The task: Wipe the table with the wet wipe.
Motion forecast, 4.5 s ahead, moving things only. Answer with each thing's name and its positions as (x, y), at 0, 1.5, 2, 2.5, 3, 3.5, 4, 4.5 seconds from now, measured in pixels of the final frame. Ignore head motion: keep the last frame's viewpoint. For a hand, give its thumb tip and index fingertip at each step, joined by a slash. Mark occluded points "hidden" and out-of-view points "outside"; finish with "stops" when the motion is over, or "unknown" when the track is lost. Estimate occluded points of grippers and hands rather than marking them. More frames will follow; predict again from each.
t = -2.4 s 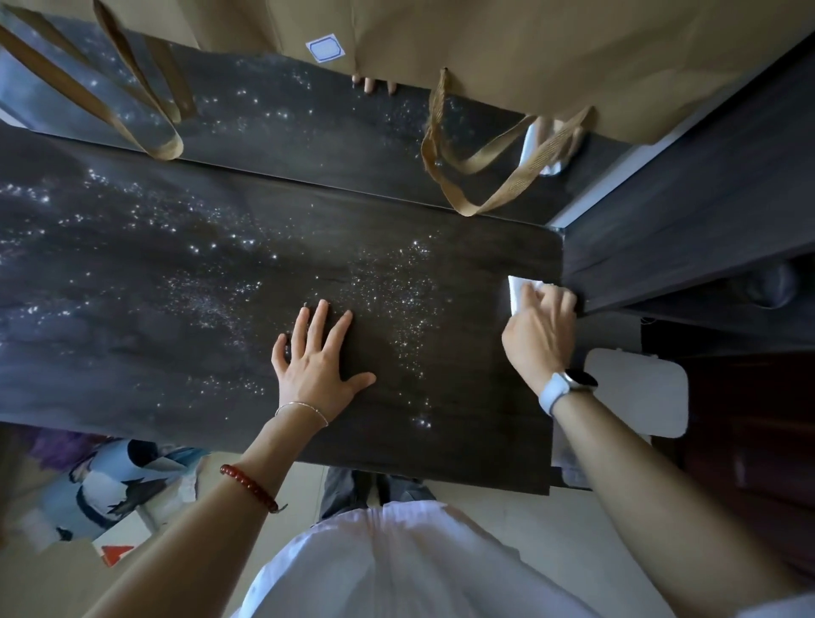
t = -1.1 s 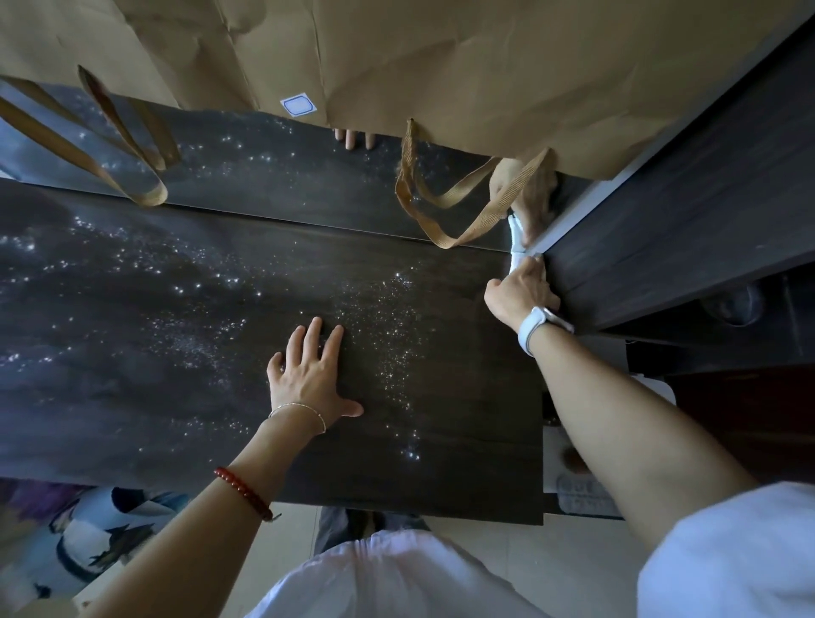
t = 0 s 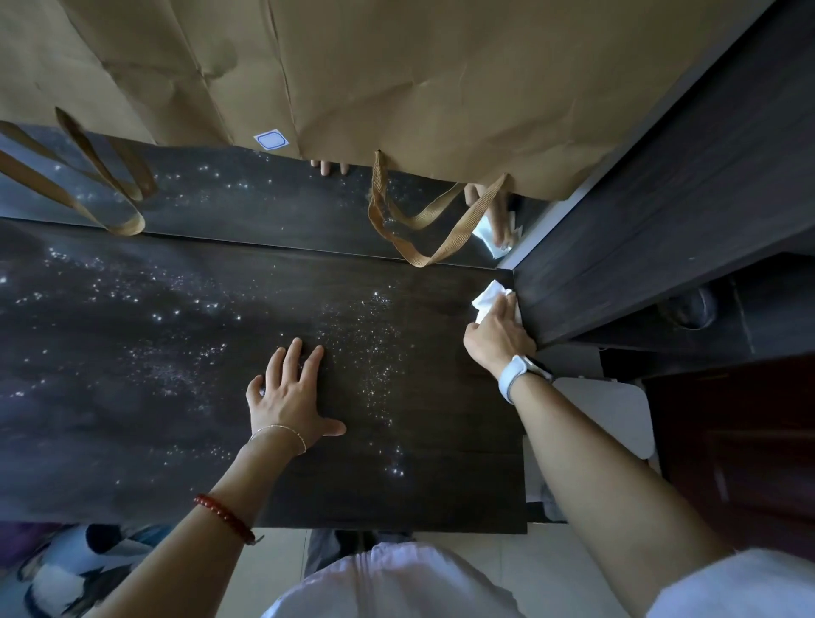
white wet wipe: (493, 302) (407, 285) (403, 333) (396, 315) (340, 437) (396, 404) (406, 404) (309, 391)
left hand: (347, 420)/(316, 337) (346, 420)/(316, 338) (345, 419)/(316, 339) (318, 397)/(310, 342) (209, 403)/(213, 361) (169, 393)/(171, 347) (157, 388)/(170, 348) (160, 390)/(172, 349)
right hand: (480, 324)/(504, 292) (411, 307)/(414, 282) (392, 353)/(384, 324) (385, 331)/(375, 301) (313, 454)/(331, 418) (371, 411)/(403, 391) (387, 423)/(408, 386) (312, 422)/(306, 379)

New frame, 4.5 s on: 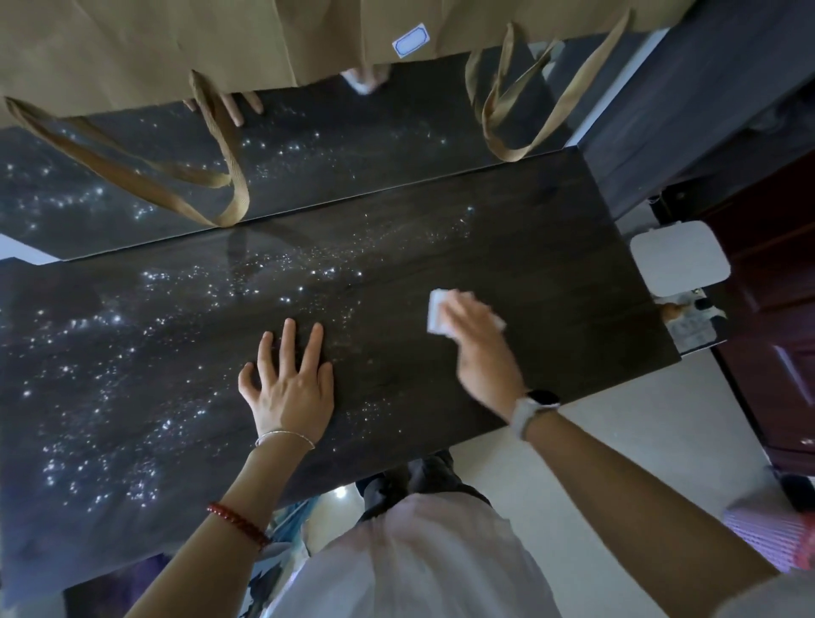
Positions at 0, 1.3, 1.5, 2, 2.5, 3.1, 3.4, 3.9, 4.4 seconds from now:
white wet wipe: (455, 315) (410, 216) (465, 200) (210, 298) (137, 357) (169, 360) (270, 301) (249, 358) (322, 383)
left hand: (327, 361)/(315, 323) (294, 343)/(290, 321) (255, 358)/(256, 339) (107, 417)/(100, 388) (54, 447)/(46, 415) (78, 472)/(68, 437) (93, 464)/(74, 433) stops
right hand: (474, 338)/(443, 308) (408, 235)/(389, 224) (448, 208)/(466, 182) (236, 315)/(195, 308) (141, 389)/(113, 368) (174, 389)/(149, 360) (269, 328)/(260, 302) (236, 382)/(229, 362) (309, 402)/(325, 367)

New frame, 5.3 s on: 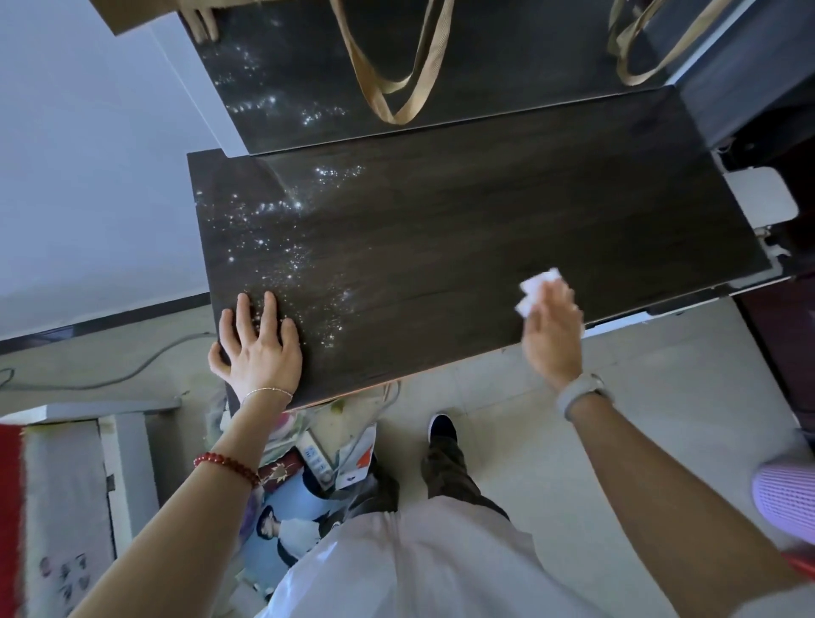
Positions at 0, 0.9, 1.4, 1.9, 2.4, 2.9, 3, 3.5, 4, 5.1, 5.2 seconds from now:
white wet wipe: (542, 293) (236, 360) (231, 374) (257, 344) (329, 235) (409, 163) (344, 168) (289, 174) (315, 163) (230, 250) (239, 253)
left hand: (281, 320)/(270, 294) (158, 359)/(210, 351) (143, 354)/(181, 344) (191, 374)/(189, 352) (240, 341)/(217, 326) (245, 294)/(203, 290) (244, 294)/(202, 291) (245, 293)/(203, 288) (246, 294)/(200, 288) (230, 298)/(199, 289) (215, 304)/(198, 288)
right hand: (533, 305)/(534, 287) (237, 394)/(209, 352) (235, 400)/(208, 372) (271, 356)/(237, 334) (332, 253)/(323, 238) (395, 169)/(405, 156) (331, 183)/(336, 178) (273, 182)/(280, 173) (287, 158)/(314, 147) (234, 269)/(206, 254) (249, 262)/(220, 251)

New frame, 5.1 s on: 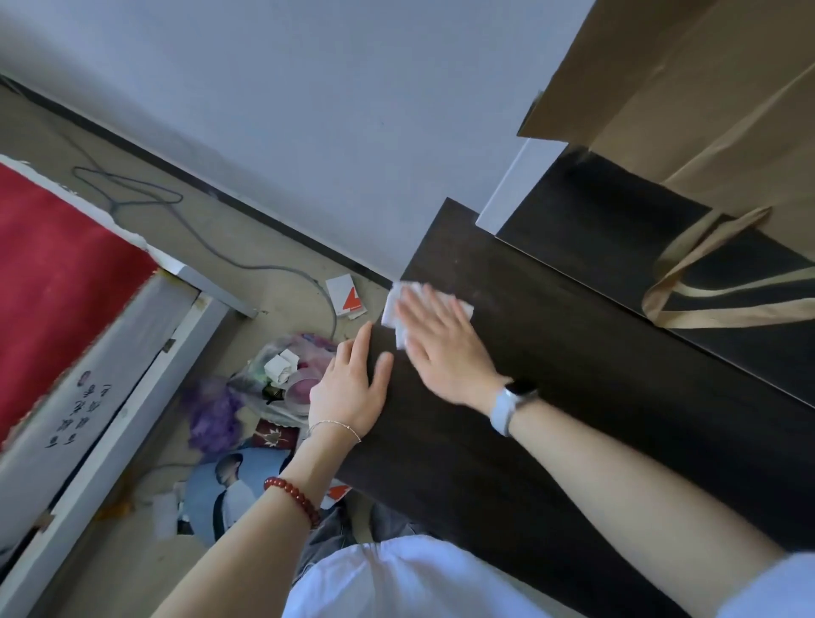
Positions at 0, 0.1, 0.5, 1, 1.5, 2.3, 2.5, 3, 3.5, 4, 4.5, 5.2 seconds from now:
white wet wipe: (419, 311) (423, 318) (419, 367) (423, 382) (462, 382) (554, 327) (511, 336) (439, 366) (506, 266) (505, 275) (437, 217) (331, 459)
left hand: (385, 348)/(366, 315) (370, 344)/(366, 313) (364, 341)/(367, 317) (347, 355)/(357, 345) (407, 351)/(437, 357) (430, 392)/(421, 350) (407, 397)/(386, 348) (408, 401)/(382, 363) (398, 398)/(384, 356) (398, 398)/(385, 361) (397, 401)/(386, 355) (290, 415)/(319, 416)
right hand: (411, 333)/(397, 294) (427, 338)/(407, 298) (417, 399)/(399, 362) (424, 410)/(409, 371) (475, 365)/(466, 353) (556, 342)/(559, 342) (520, 360)/(513, 348) (439, 419)/(428, 370) (508, 291)/(493, 265) (491, 304)/(492, 268) (428, 249)/(425, 217) (347, 499)/(319, 458)

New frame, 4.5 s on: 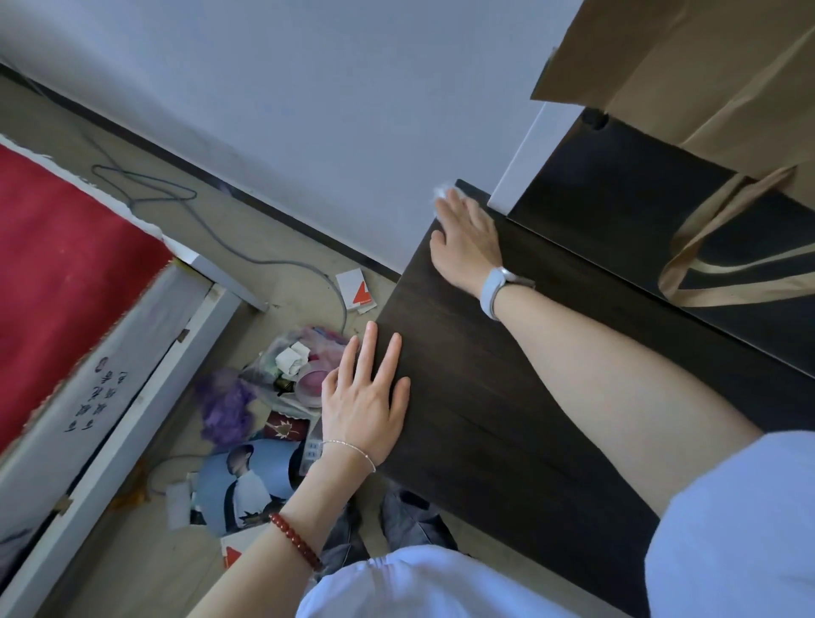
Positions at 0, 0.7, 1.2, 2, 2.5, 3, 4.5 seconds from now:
white wet wipe: (448, 198) (343, 434) (427, 462) (606, 550) outside outside outside
left hand: (409, 377)/(396, 333) (302, 390)/(330, 392) (333, 432)/(340, 390) (497, 534)/(512, 488) outside outside outside
right hand: (439, 229)/(436, 198) (358, 473)/(331, 434) (420, 502)/(421, 451) (568, 605)/(601, 542) outside outside outside

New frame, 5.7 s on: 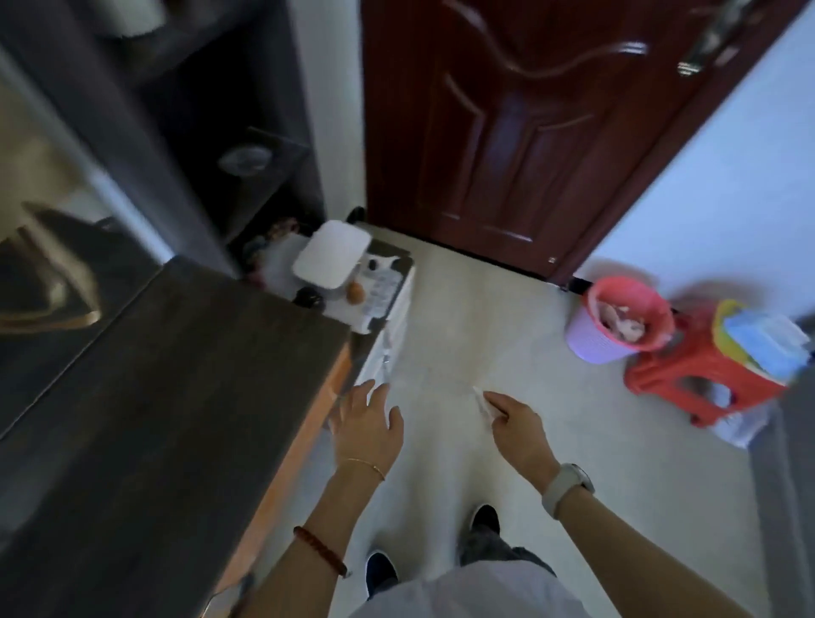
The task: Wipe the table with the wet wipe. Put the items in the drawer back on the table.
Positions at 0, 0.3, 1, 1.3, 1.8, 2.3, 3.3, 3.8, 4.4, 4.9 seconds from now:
white wet wipe: (488, 405) (650, 399) (786, 299) (728, 273) (696, 252) hidden hidden hidden hidden hidden
small orange-brown gourd ornament: (355, 293) (355, 293) (355, 293) (355, 293) (355, 293) (355, 293) (355, 293) (351, 282) (247, 332) (190, 322)
small dark-capped bottle: (372, 265) (372, 265) (372, 265) (372, 265) (372, 265) (372, 265) (372, 265) (368, 266) (268, 298) (209, 306)
left hand: (394, 400)/(386, 380) (571, 351)/(566, 332) (730, 259)/(725, 253) (690, 244)/(684, 232) (673, 238)/(660, 225) (581, 239)/(559, 237) (360, 290)/(333, 300) (357, 279)/(346, 279) (255, 322)/(232, 334) (199, 318)/(176, 319)
right hand: (507, 419)/(482, 397) (670, 409)/(658, 387) (805, 304)/(794, 308) (734, 278)/(727, 281) (704, 252)/(691, 255) (603, 220)/(584, 223) (373, 274)/(351, 268) (385, 273)/(366, 264) (275, 301)/(252, 294) (227, 303)/(201, 303)

